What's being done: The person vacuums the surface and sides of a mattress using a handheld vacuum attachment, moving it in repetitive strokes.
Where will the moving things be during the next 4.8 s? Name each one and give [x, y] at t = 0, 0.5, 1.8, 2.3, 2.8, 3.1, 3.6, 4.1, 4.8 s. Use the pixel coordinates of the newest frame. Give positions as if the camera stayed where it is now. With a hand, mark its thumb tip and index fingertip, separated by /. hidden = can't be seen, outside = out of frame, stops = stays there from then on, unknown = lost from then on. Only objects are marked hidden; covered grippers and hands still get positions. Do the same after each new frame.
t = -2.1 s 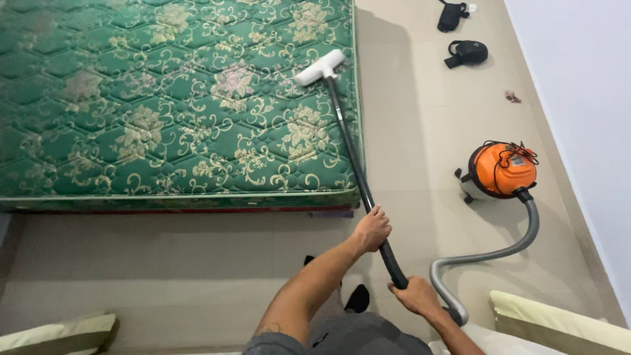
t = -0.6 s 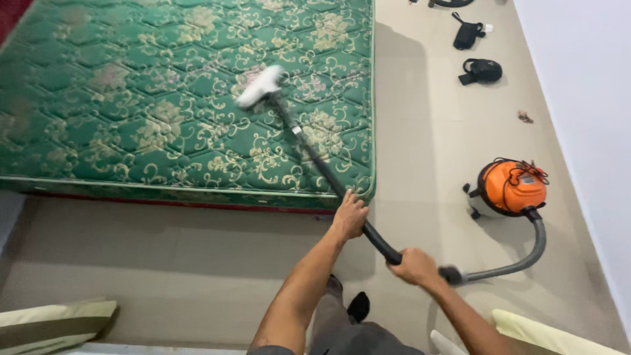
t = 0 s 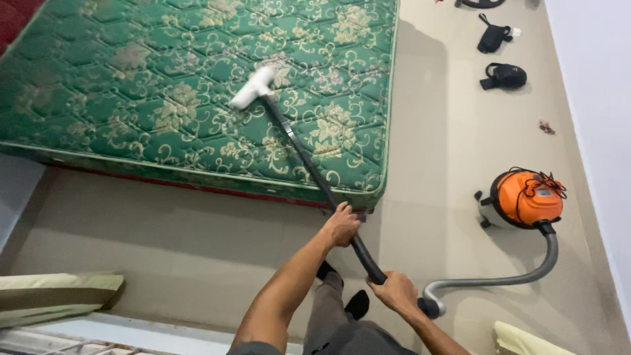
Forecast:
black vacuum wand with white nozzle: [310, 166] [354, 164] [330, 178] [321, 160] [361, 167] [325, 195] [351, 157] [313, 177] [265, 160]
left hand: [347, 236]/[350, 228] [373, 234]/[374, 228] [372, 253]/[373, 245] [362, 228]/[366, 223] [383, 234]/[386, 228] [382, 275]/[380, 269] [376, 221]/[377, 214] [339, 236]/[342, 230] [296, 215]/[297, 211]
right hand: [366, 279]/[377, 282] [386, 286]/[406, 299] [392, 307]/[412, 316] [380, 273]/[390, 278] [392, 287]/[407, 297] [416, 318]/[424, 316] [385, 265]/[398, 276] [369, 295]/[383, 299] [311, 271]/[327, 276]

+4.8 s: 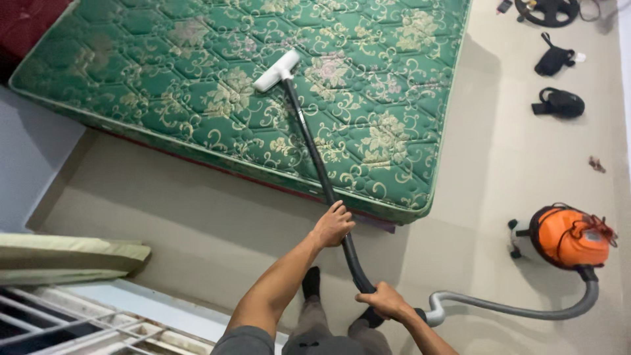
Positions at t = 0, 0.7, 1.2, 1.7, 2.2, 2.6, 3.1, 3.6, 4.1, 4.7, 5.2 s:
black vacuum wand with white nozzle: [321, 172] [300, 165] [239, 168] [283, 155] [252, 159] [244, 154] [282, 155] [234, 170] [251, 156] [240, 192] [179, 141]
left hand: [344, 234]/[347, 230] [314, 238]/[318, 233] [272, 230]/[275, 226] [303, 219]/[304, 216] [276, 228]/[280, 226] [290, 216]/[291, 211] [290, 214]/[293, 211] [283, 227]/[283, 222] [269, 213]/[272, 210] [282, 255]/[282, 250] [223, 181]/[222, 171]
right hand: [358, 298]/[374, 305] [326, 303]/[339, 311] [294, 286]/[312, 284] [300, 286]/[317, 292] [301, 288]/[316, 288] [312, 266]/[330, 264] [288, 277]/[309, 284] [304, 278]/[320, 270] [274, 272]/[296, 277] [306, 316]/[328, 309] [242, 224]/[261, 214]

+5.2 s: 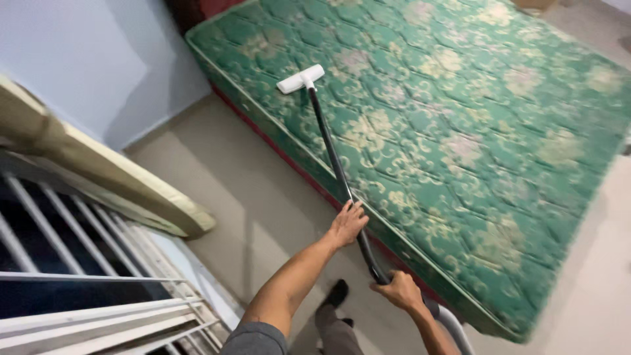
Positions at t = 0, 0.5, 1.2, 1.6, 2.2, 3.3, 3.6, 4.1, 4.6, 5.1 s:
black vacuum wand with white nozzle: [340, 177] [304, 125] [303, 146] [283, 131] [232, 88] [340, 161] [276, 126] [254, 102] [333, 122] [263, 93]
orange canister vacuum with grey hose: hidden hidden hidden hidden hidden [534, 279] [528, 277] [516, 275] [503, 273] [503, 273]
left hand: [357, 229]/[364, 221] [316, 182]/[323, 166] [329, 209]/[332, 204] [305, 194]/[315, 190] [245, 139]/[253, 133] [325, 215]/[334, 212] [283, 178]/[292, 170] [263, 140]/[275, 136] [320, 157]/[329, 156] [262, 136]/[273, 125]
right hand: [372, 287]/[387, 283] [328, 215]/[344, 216] [330, 237]/[346, 242] [308, 227]/[325, 230] [256, 183]/[272, 188] [305, 268]/[317, 272] [293, 225]/[304, 223] [278, 193]/[286, 194] [285, 206]/[294, 219] [266, 183]/[283, 190]

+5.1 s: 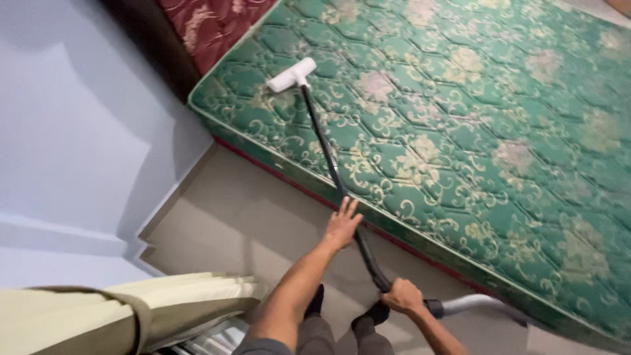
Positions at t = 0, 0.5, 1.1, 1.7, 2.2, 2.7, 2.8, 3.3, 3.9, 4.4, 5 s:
black vacuum wand with white nozzle: [337, 181] [329, 199] [436, 234] [353, 208] [339, 192] [365, 211] [356, 214] [335, 212] [403, 203] [351, 218] [366, 205]
left hand: [351, 232]/[360, 218] [361, 268]/[369, 244] [411, 317]/[430, 301] [393, 289]/[398, 266] [359, 244]/[364, 239] [379, 277]/[384, 270] [378, 288]/[384, 278] [374, 270]/[379, 262] [395, 251]/[407, 244] [374, 283]/[382, 267] [369, 256]/[380, 249]
right hand: [379, 293]/[396, 293] [382, 306]/[408, 311] outside [420, 346]/[446, 349] [361, 314]/[387, 325] [383, 352]/outside outside [408, 340]/[432, 342] [384, 324]/[400, 342] outside [370, 331]/[394, 343]

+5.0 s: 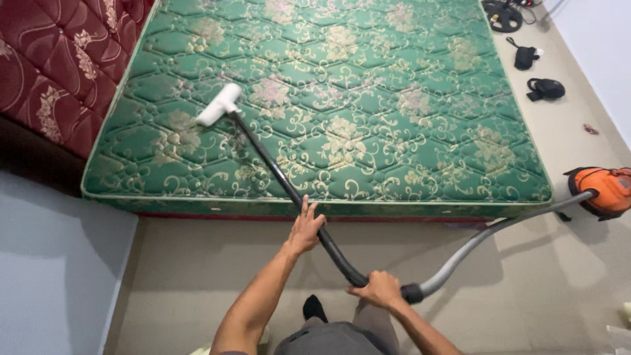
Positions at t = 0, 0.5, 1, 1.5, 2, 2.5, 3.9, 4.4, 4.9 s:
black vacuum wand with white nozzle: [292, 193] [325, 186] [290, 201] [271, 218] [338, 184] [309, 210] [343, 177] [286, 206] [380, 165]
left hand: [318, 233]/[322, 222] [344, 232]/[350, 224] [330, 246]/[333, 235] [321, 250]/[325, 239] [351, 244]/[356, 233] [361, 274]/[362, 266] [346, 239]/[354, 230] [343, 265]/[344, 249] [383, 218]/[393, 204]
right hand: [349, 291]/[371, 287] [368, 301]/[384, 301] [381, 299]/[397, 288] [379, 294]/[392, 283] [362, 300]/[380, 302] [405, 315]/[413, 312] [356, 311]/[369, 315] [397, 308]/[405, 301] [390, 274]/[409, 286]

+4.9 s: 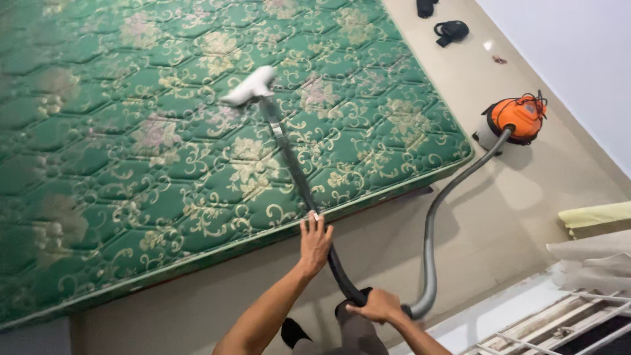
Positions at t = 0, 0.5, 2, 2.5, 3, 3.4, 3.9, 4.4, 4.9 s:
black vacuum wand with white nozzle: [305, 191] [376, 171] [379, 129] [379, 103] [433, 95] [426, 135] [456, 63] [441, 90] [463, 45]
left hand: [326, 246]/[330, 228] [397, 247]/[398, 240] [446, 190]/[442, 187] [430, 153]/[427, 151] [468, 151]/[465, 149] [513, 167]/[505, 166] [489, 106]/[486, 105] [502, 115]/[496, 113] [497, 67]/[497, 59]
right hand: [348, 309]/[370, 312] [414, 283]/[431, 290] [477, 211]/[485, 209] [464, 161]/[473, 158] [496, 172]/[504, 174] [546, 174]/[545, 169] [521, 121]/[523, 120] [540, 112]/[536, 109] [527, 77]/[530, 75]

